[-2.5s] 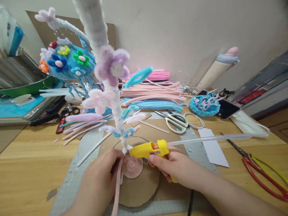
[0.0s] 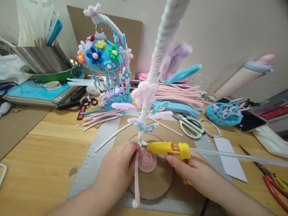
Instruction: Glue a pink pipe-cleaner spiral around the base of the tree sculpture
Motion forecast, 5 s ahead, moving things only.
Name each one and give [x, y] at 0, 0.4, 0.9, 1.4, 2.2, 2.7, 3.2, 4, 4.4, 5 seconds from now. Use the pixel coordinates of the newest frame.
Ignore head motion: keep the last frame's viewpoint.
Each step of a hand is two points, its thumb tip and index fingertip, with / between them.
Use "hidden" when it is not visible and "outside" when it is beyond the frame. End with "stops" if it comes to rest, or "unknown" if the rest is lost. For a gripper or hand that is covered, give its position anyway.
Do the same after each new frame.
yellow hot glue gun: [170, 150] [173, 152] [177, 154] [192, 135] [189, 151] [192, 144] stops
right hand: [166, 157]/[176, 176] [168, 159]/[178, 179] [170, 161]/[164, 160] [182, 134]/[177, 141] [178, 146]/[193, 161] [160, 121]/[159, 118] [165, 123]/[167, 127] [150, 146]/[145, 146] [150, 143]/[146, 145] [148, 147]/[146, 149]

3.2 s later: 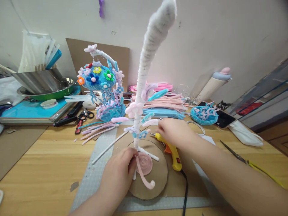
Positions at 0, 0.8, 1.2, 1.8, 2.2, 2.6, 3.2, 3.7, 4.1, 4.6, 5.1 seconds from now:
right hand: [157, 129]/[160, 132] [146, 150]/[142, 151] [146, 148]/[142, 150] [145, 152]/[143, 154] [144, 155]/[143, 156] [156, 157]/[149, 163] [153, 153]/[148, 151] [147, 154]/[148, 157] [146, 156]/[146, 159] [146, 156]/[140, 157] [145, 157]/[140, 157]

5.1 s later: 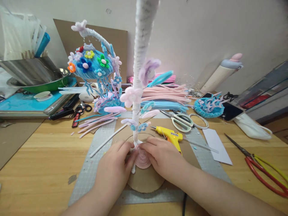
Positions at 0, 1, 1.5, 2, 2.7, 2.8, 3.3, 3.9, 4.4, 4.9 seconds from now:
left hand: [136, 151]/[134, 151] [138, 153]/[140, 150] [138, 153]/[140, 150] [136, 152]/[135, 153] [120, 153]/[137, 152] [121, 154]/[137, 152] [124, 159]/[138, 162] [132, 154]/[139, 150] stops

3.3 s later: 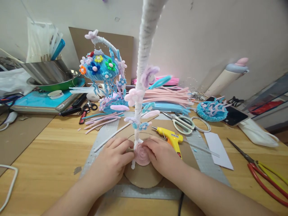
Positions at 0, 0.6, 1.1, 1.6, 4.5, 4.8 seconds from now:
left hand: [125, 154]/[138, 159] [133, 151]/[140, 147] [134, 151]/[139, 149] [134, 151]/[139, 149] [135, 189]/[145, 189] [145, 163]/[154, 161]

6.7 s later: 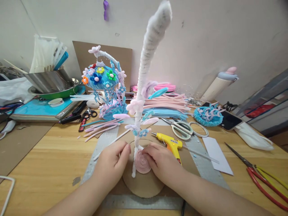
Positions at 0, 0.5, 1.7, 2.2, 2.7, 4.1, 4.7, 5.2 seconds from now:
yellow hot glue gun: [172, 143] [172, 143] [172, 143] [172, 143] [172, 143] hidden [179, 135] [173, 144]
pink pipe-cleaner spiral: [143, 163] [143, 163] [143, 163] [145, 163] [145, 163] [162, 163] [147, 162] [146, 160]
left hand: [129, 146]/[129, 158] [134, 155]/[138, 156] [132, 157]/[143, 154] [140, 158]/[145, 156] [141, 158]/[147, 154] [153, 159]/[157, 161] [143, 154]/[146, 153] [141, 150]/[142, 150]
right hand: [147, 155]/[141, 156] [146, 154]/[142, 155] [146, 154]/[142, 155] [152, 154]/[146, 154] [153, 154]/[148, 157] unknown

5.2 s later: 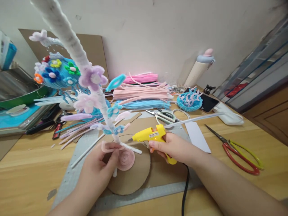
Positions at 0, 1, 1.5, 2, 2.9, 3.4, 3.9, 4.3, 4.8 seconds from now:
yellow hot glue gun: [153, 137] [150, 140] [149, 140] [149, 141] [151, 142] [154, 144] [155, 147] [160, 146] [152, 133]
right hand: [148, 143]/[152, 150] [145, 147]/[150, 154] [145, 148]/[149, 154] [144, 150]/[146, 154] [147, 150]/[143, 149] [150, 152]/[152, 154] [152, 155]/[151, 154] [159, 154]/[161, 156] [153, 131]/[161, 140]

